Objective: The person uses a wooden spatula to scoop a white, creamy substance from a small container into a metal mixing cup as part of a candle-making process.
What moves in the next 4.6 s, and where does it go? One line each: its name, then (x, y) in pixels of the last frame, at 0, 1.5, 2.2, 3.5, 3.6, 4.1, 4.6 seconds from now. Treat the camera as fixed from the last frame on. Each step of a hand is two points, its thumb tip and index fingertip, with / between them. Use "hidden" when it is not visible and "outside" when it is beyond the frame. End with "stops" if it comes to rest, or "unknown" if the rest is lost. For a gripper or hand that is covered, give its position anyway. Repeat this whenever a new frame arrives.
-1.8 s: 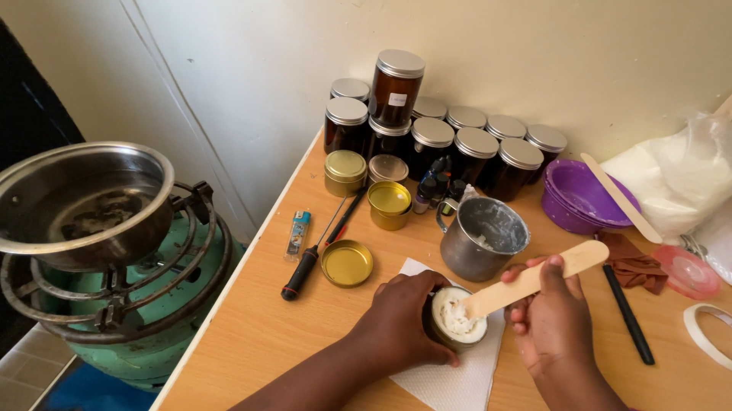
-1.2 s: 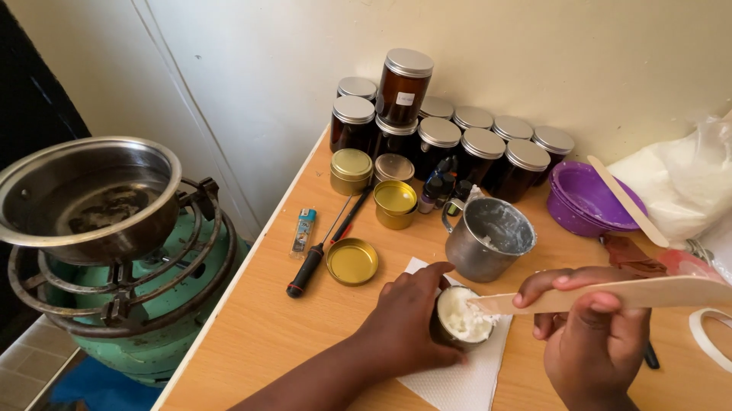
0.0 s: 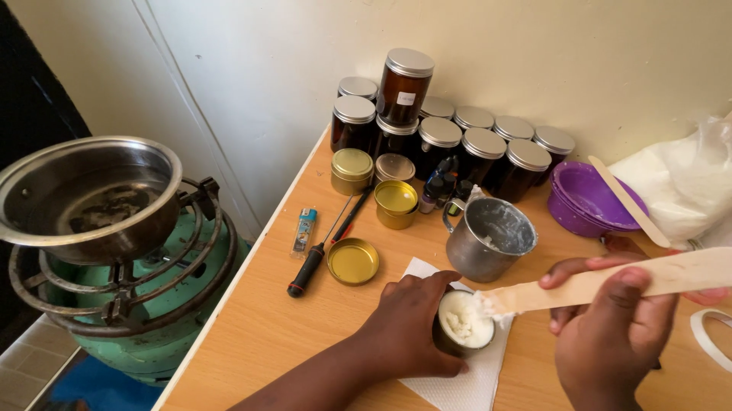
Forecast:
wide wooden spatula: (612, 283) (557, 271) (539, 275) (564, 277) (566, 275) (598, 266) (606, 253)
left hand: (465, 373)/(459, 278) (461, 370)/(462, 297) (462, 373)/(463, 297) (475, 360)/(461, 291) (476, 359)/(461, 289) (473, 358)/(456, 295) (470, 362)/(456, 295)
right hand: (638, 271)/(603, 268) (557, 257)/(540, 263) (556, 252)/(534, 264) (583, 256)/(566, 262) (583, 257)/(569, 260) (614, 259)/(612, 256) (628, 246)/(606, 241)

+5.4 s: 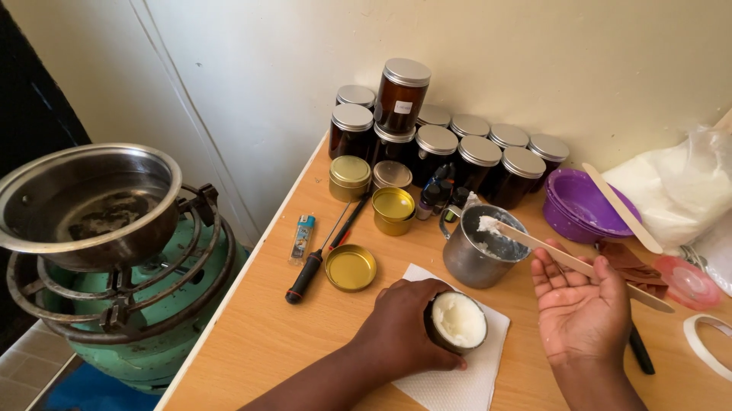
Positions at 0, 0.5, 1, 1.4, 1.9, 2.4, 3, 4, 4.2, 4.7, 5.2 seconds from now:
wide wooden spatula: (574, 264) (573, 267) (559, 256) (561, 257) (548, 255) (582, 258) (605, 262) (628, 263) (631, 265) (635, 265) (618, 254)
left hand: (463, 371)/(452, 299) (483, 368)/(452, 293) (450, 222)/(433, 194) (461, 220)/(456, 210) (455, 230)/(454, 231) stops
right hand: (601, 260)/(588, 263) (588, 269)/(584, 257) (587, 251)/(577, 252) (564, 247)/(568, 249) (558, 245)/(554, 246) (581, 246)/(582, 246) (605, 251)/(606, 249) (621, 250)/(623, 251) (624, 252)/(627, 249) (635, 252)/(642, 252) (664, 246)/(623, 246)

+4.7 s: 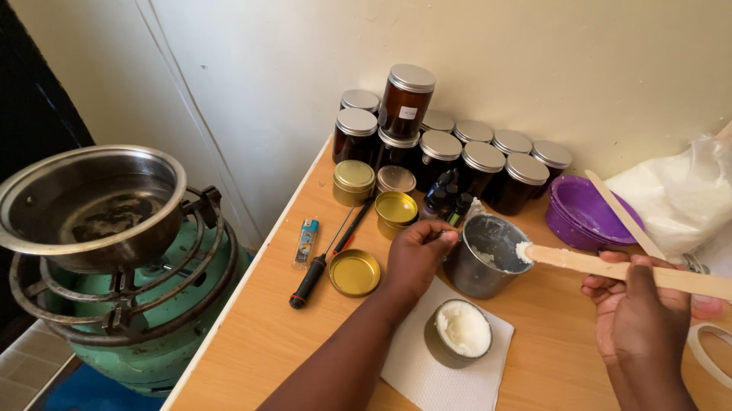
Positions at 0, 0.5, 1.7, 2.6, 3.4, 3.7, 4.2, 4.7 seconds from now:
wide wooden spatula: (636, 272) (620, 261) (554, 260) (601, 268) (608, 231) (612, 228) stops
right hand: (636, 259)/(643, 260) (665, 253)/(625, 253) (559, 253)/(559, 248) (595, 260)/(595, 257) (624, 221)/(617, 221) (607, 213)/(604, 219) (584, 213)/(584, 225) (590, 207)/(591, 217)

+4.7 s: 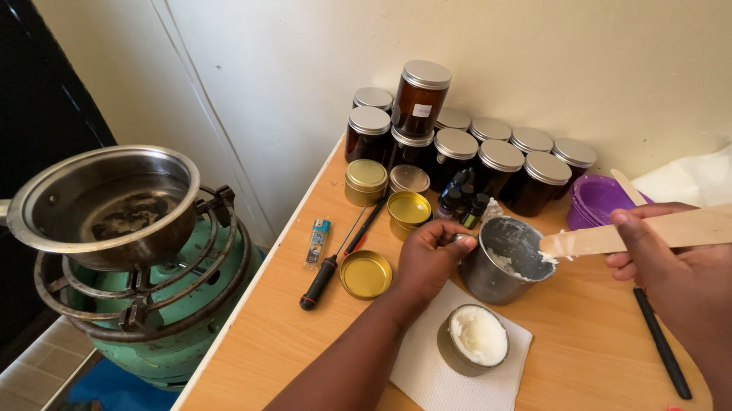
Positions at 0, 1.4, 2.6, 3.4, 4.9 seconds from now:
wide wooden spatula: (646, 233) (586, 241) (647, 226) (643, 227) (671, 222)
left hand: (472, 242)/(470, 234) (471, 240)/(470, 235) (472, 241)/(470, 235) (470, 241)/(469, 235) (454, 235)/(449, 224)
right hand: (619, 209)/(619, 220) (615, 230)/(612, 234) (683, 207)/(687, 217) (648, 204)/(664, 224) (661, 199)/(654, 210)

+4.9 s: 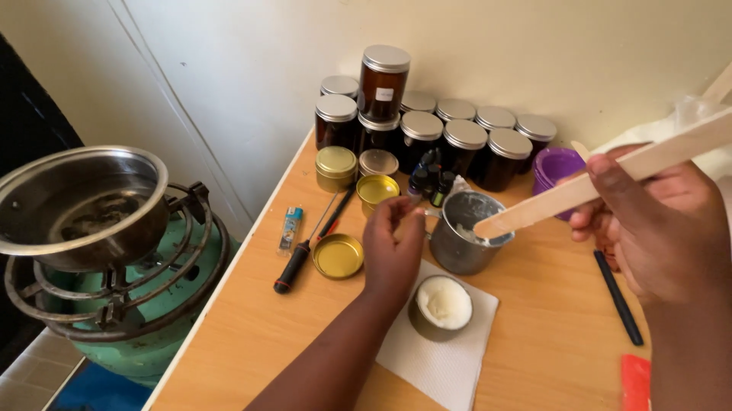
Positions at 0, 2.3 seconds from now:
wide wooden spatula: (606, 179) (548, 212)
left hand: (419, 211)/(415, 201) outside
right hand: (596, 158)/(592, 170) (590, 178)/(560, 181)

